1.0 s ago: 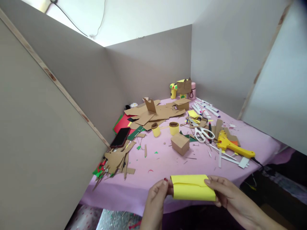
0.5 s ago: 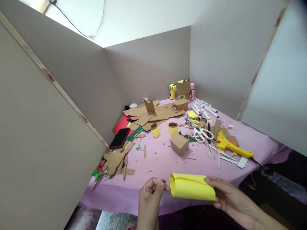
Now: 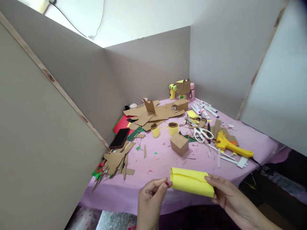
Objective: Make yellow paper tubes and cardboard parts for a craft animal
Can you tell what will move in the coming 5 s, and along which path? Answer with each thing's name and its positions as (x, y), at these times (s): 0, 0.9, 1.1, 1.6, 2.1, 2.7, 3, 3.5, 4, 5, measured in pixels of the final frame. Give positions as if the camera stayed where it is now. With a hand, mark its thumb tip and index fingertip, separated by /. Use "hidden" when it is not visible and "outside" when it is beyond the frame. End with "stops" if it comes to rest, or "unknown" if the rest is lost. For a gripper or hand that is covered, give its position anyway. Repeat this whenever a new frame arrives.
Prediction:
long yellow paper tube: (192, 182) (191, 182) (191, 182) (184, 184) (186, 184) (189, 183) (189, 183) (191, 177) (186, 179) (185, 183)
left hand: (169, 183)/(168, 181) (167, 184)/(166, 189) (157, 179)/(158, 173) (179, 182)/(161, 166) (172, 182)/(159, 165) (171, 182)/(158, 165) (171, 182)/(157, 166) (152, 178)/(148, 167) (178, 183)/(163, 164) (177, 185)/(158, 164)
right hand: (204, 177)/(207, 183) (204, 176)/(204, 180) (203, 177)/(206, 183) (197, 190)/(196, 197) (197, 188)/(194, 190) (199, 186)/(200, 194) (199, 187)/(197, 190) (201, 179)/(202, 187) (195, 186)/(192, 182) (195, 185)/(196, 192)

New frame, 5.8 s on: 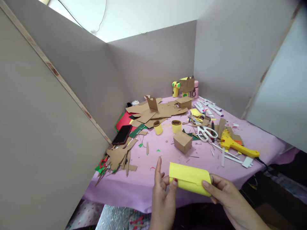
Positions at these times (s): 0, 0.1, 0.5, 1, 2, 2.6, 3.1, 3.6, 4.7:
long yellow paper tube: (190, 179) (190, 179) (190, 179) (190, 178) (185, 177) (185, 165) (173, 165) (172, 152) (163, 118)
left hand: (176, 177)/(159, 159) (171, 176)/(158, 160) (174, 177)/(160, 159) (161, 173)/(154, 161) (182, 180)/(180, 174) (165, 171)/(169, 169) (166, 159)/(161, 153) (165, 147)/(157, 140) (155, 118)/(156, 122)
right hand: (200, 182)/(204, 191) (200, 181)/(205, 191) (201, 180)/(205, 191) (200, 178)/(205, 189) (196, 182)/(190, 180) (200, 171)/(209, 185) unknown

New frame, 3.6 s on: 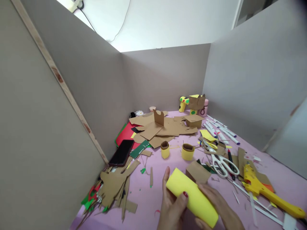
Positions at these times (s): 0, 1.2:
long yellow paper tube: (192, 197) (174, 140)
left hand: (185, 192)/(167, 170) (166, 139)/(167, 143)

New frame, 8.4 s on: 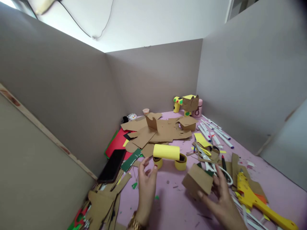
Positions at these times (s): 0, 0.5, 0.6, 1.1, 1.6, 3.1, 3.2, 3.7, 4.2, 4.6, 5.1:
small brown cardboard box: (198, 182) (201, 159) (201, 161) (198, 188) (191, 150) (192, 152) (191, 151) (185, 152) stops
left hand: (154, 165)/(149, 158) (154, 167)/(146, 158) (168, 175)/(161, 164) (182, 178)/(196, 176) (153, 165)/(150, 163) (150, 149)/(152, 149) (150, 149)/(152, 149) (151, 150)/(153, 151) (151, 152)/(153, 151) (153, 150)/(154, 151) (150, 151)/(152, 150)
right hand: (200, 187)/(215, 167) (210, 158)/(209, 145) (210, 162)/(212, 147) (205, 208)/(204, 162) (189, 159)/(196, 138) (191, 157)/(197, 142) (190, 157)/(197, 141) (185, 160)/(191, 139) (183, 161)/(192, 139) (183, 160)/(191, 139) (185, 157)/(193, 140)

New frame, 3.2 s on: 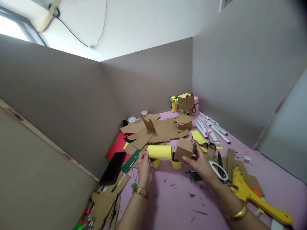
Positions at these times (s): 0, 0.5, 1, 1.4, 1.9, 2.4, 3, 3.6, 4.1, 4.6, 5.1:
long yellow paper tube: (160, 152) (160, 152) (160, 151) (160, 151) (158, 153) (155, 152) (158, 154) (158, 154) (158, 153) (154, 153) (153, 153)
small brown cardboard box: (184, 150) (179, 151) (179, 151) (179, 151) (180, 150) (178, 151) (178, 152) (178, 152) (179, 152) (180, 153) (182, 154)
left hand: (146, 150)/(149, 150) (147, 152)/(150, 152) (147, 153)/(149, 152) (148, 151)/(150, 152) (146, 152)/(148, 152) (144, 153)/(146, 153) (147, 154)/(149, 155) (152, 156)/(151, 154) (151, 156)/(152, 158) (146, 156)/(147, 157) (144, 156)/(145, 157)
right hand: (183, 156)/(191, 139) (179, 159)/(185, 138) (177, 160)/(186, 138) (177, 159)/(185, 138) (179, 156)/(187, 138) (176, 158)/(183, 140) (175, 162)/(183, 143) (174, 162)/(183, 143) (176, 162)/(181, 147) (178, 162)/(185, 154) (179, 164)/(186, 154)

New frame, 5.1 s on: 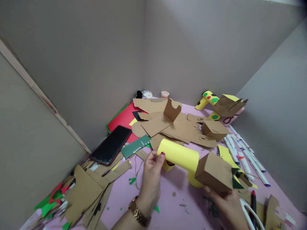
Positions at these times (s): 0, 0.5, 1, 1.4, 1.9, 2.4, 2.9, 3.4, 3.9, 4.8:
long yellow paper tube: (178, 155) (179, 156) (183, 157) (184, 157) (185, 158) (185, 157) (185, 157) (184, 156) (181, 154) (176, 147)
small brown cardboard box: (214, 173) (216, 173) (216, 172) (216, 172) (217, 173) (216, 173) (215, 172) (214, 171) (209, 168) (206, 160)
left hand: (165, 153)/(164, 154) (165, 153)/(164, 154) (169, 154)/(169, 153) (171, 156)/(171, 156) (175, 159)/(171, 155) (176, 169)/(171, 156) (172, 167)/(170, 156) (177, 167)/(170, 155) (174, 163)/(170, 154) (181, 160)/(170, 150)
right hand: (205, 184)/(212, 171) (198, 184)/(200, 175) (202, 183)/(202, 173) (202, 183)/(202, 171) (203, 182)/(203, 170) (203, 182)/(203, 171) (202, 183)/(201, 171) (201, 183)/(200, 172) (201, 180)/(207, 162) (202, 182)/(218, 153)

